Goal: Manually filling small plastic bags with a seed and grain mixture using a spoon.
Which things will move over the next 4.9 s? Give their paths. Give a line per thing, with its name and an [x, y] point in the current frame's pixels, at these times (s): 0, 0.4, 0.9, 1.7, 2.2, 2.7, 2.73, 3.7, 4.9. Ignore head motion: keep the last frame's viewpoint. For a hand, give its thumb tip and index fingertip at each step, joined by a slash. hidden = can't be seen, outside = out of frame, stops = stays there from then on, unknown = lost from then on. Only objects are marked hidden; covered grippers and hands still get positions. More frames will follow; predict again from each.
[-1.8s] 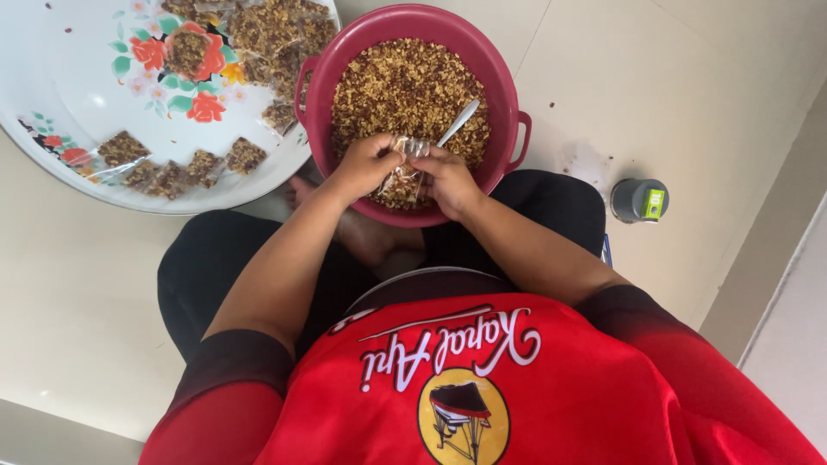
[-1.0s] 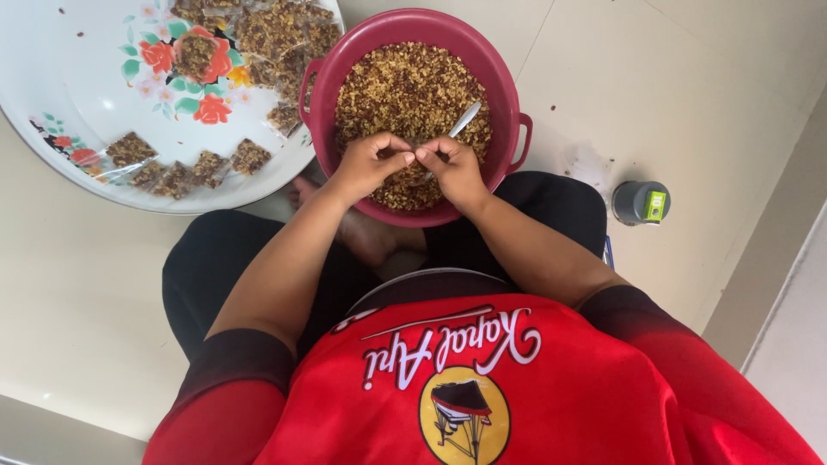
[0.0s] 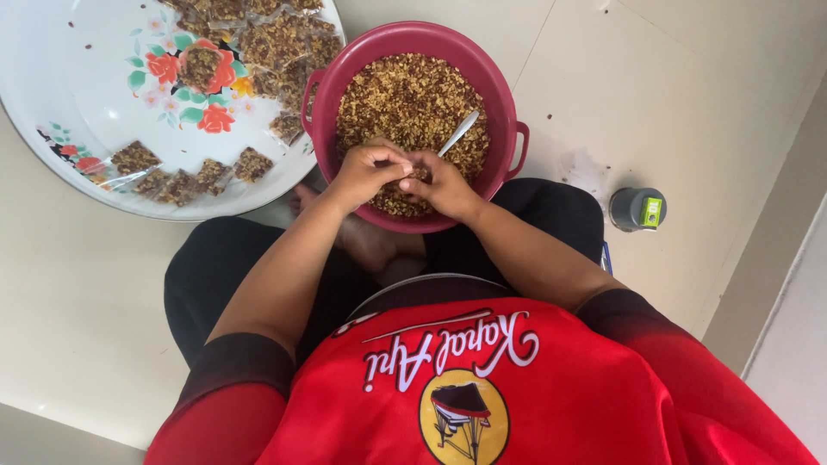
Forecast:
small clear plastic bag of seed mix: [413, 176] [410, 176] [406, 172] [414, 168] [396, 168] [398, 181] [397, 181] [9, 156] [73, 142]
left hand: [410, 173]/[410, 164] [412, 165]/[419, 158] [407, 159]/[412, 155] [413, 184]/[408, 173] [419, 172]/[417, 147] [408, 164]/[410, 159] [407, 164]/[409, 158] [72, 138]/[71, 125] [239, 179]/[254, 163]
right hand: [400, 184]/[405, 159] [401, 195]/[402, 177] [406, 190]/[406, 185] [422, 153]/[419, 149] [424, 158]/[420, 150] [412, 175]/[415, 155] [413, 176]/[415, 156] [426, 174]/[423, 163] [448, 169]/[447, 162]

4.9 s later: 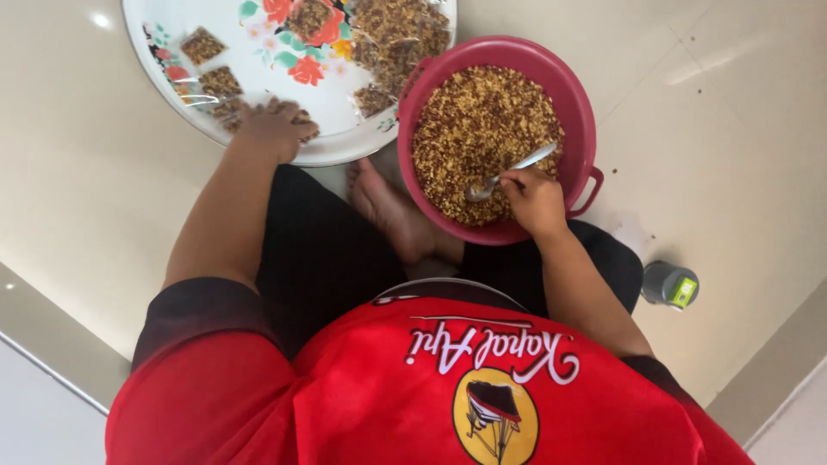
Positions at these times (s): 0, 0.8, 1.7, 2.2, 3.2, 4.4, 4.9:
small clear plastic bag: hidden hidden [616, 150] [457, 178] [460, 171] stops
left hand: [295, 138]/[312, 128] [327, 150]/[334, 138] [461, 165]/[470, 137] [442, 157]/[441, 143] stops
right hand: [503, 183]/[504, 176] [616, 260]/[617, 255] [640, 181]/[654, 166] [478, 206]/[476, 198] [491, 196]/[486, 187] [488, 220]/[486, 220] [467, 217]/[466, 220]

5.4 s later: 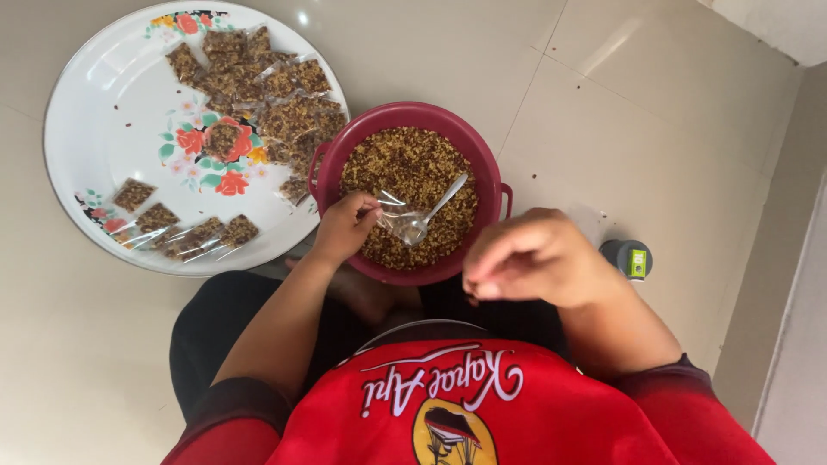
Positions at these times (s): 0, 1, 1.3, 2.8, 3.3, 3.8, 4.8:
small clear plastic bag: [401, 221] [404, 220] [398, 221] [391, 233] [404, 252] [403, 241] [390, 222]
left hand: [379, 212]/[377, 206] [383, 210]/[381, 204] [377, 209]/[375, 203] [412, 237]/[415, 224] [411, 274]/[403, 251] [406, 258]/[418, 219] [402, 235]/[394, 211]
right hand: [476, 298]/[477, 286] [434, 239]/[431, 226] [432, 216]/[430, 210] [414, 237]/[418, 232] [407, 261]/[410, 264] [406, 247]/[402, 241] [456, 199]/[452, 185]

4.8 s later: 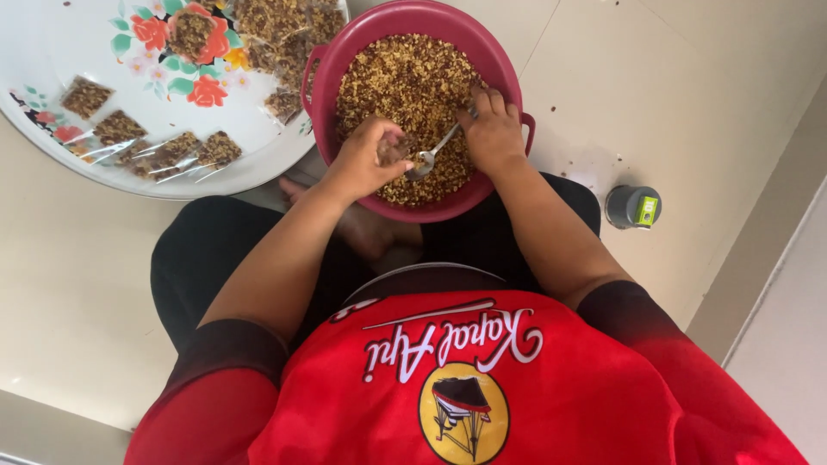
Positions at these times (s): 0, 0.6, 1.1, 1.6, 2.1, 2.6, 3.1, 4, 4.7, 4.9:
small clear plastic bag: [393, 150] [375, 133] [377, 135] [382, 136] [393, 141] stops
metal spoon: [443, 141] [461, 136] [443, 131] [482, 109] [480, 112] [476, 118] [467, 117] [455, 141] [496, 109] [486, 114]
left hand: [406, 166]/[398, 137] [400, 141]/[382, 116] [402, 143]/[385, 119] [404, 148]/[388, 120] [410, 163]/[396, 129] [411, 161]/[397, 126] [411, 158]/[396, 125] [408, 155]/[395, 120] [411, 160]/[397, 124] [412, 161]/[396, 122]
right hand: [466, 128]/[463, 110] [474, 126]/[482, 113] [476, 109]/[470, 112] [529, 88]/[523, 84] [531, 88]/[525, 85] [516, 96]/[511, 89] [500, 106]/[496, 100] [476, 114]/[470, 119] [549, 83]/[542, 81] [534, 87]/[525, 87]

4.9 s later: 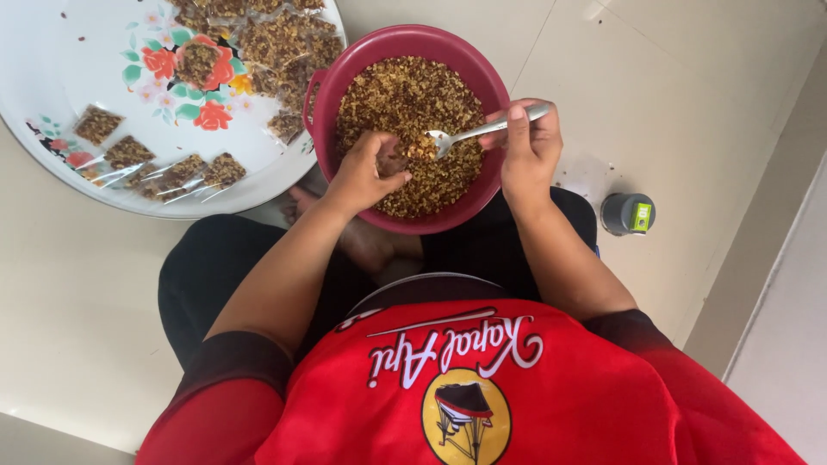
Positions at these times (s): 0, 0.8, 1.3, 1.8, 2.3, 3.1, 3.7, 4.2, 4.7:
small clear plastic bag: [392, 159] [400, 159] [395, 157] [390, 144] [393, 141] [403, 145] [397, 146] [401, 157] [399, 184]
metal spoon: [478, 130] [469, 131] [480, 111] [452, 132] [440, 159] [491, 102] [466, 126] [456, 150] [456, 150]
left hand: [408, 177]/[392, 141] [414, 185]/[399, 141] [403, 177]/[403, 149] [393, 159]/[391, 139] [392, 155]/[391, 137] [398, 171]/[397, 145] [400, 160]/[393, 142] [405, 169]/[398, 158] [396, 175]/[390, 180]
right hand: [522, 105]/[514, 105] [499, 115]/[497, 109] [537, 105]/[525, 95] [490, 117]/[481, 119] [465, 135]/[460, 136] [534, 90]/[528, 85] [499, 121]/[503, 119] [396, 173]/[411, 156] [406, 170]/[404, 175]

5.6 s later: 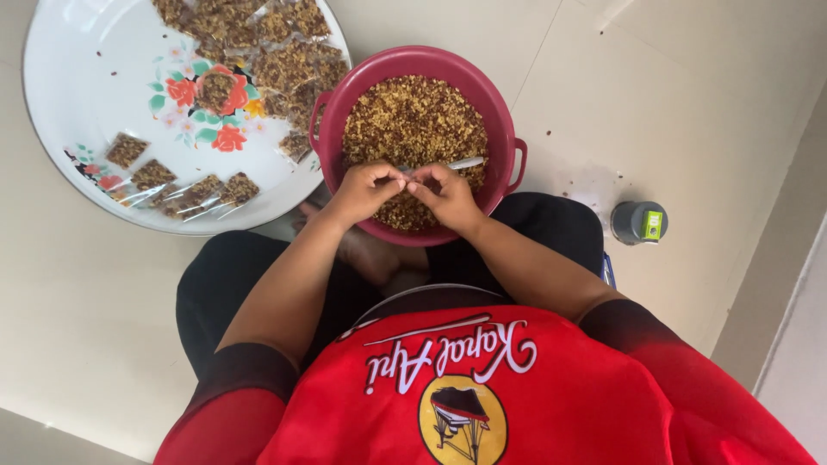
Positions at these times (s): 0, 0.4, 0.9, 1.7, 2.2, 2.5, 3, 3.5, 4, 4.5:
left hand: [402, 185]/[403, 182] [412, 204]/[409, 192] [412, 205]/[412, 182] [413, 206]/[412, 191] [413, 201]/[409, 194] [411, 212]/[409, 197] [413, 209]/[410, 188] [412, 205]/[413, 184] [412, 211]/[412, 186] [414, 192]/[417, 180]
right hand: [407, 188]/[413, 182] [410, 191]/[414, 184] [416, 180]/[410, 175] [409, 193]/[405, 170] [414, 183]/[400, 173] [420, 175]/[406, 166] [424, 168]/[413, 164] [415, 185]/[408, 167] [417, 182]/[409, 177] [413, 187]/[408, 159]

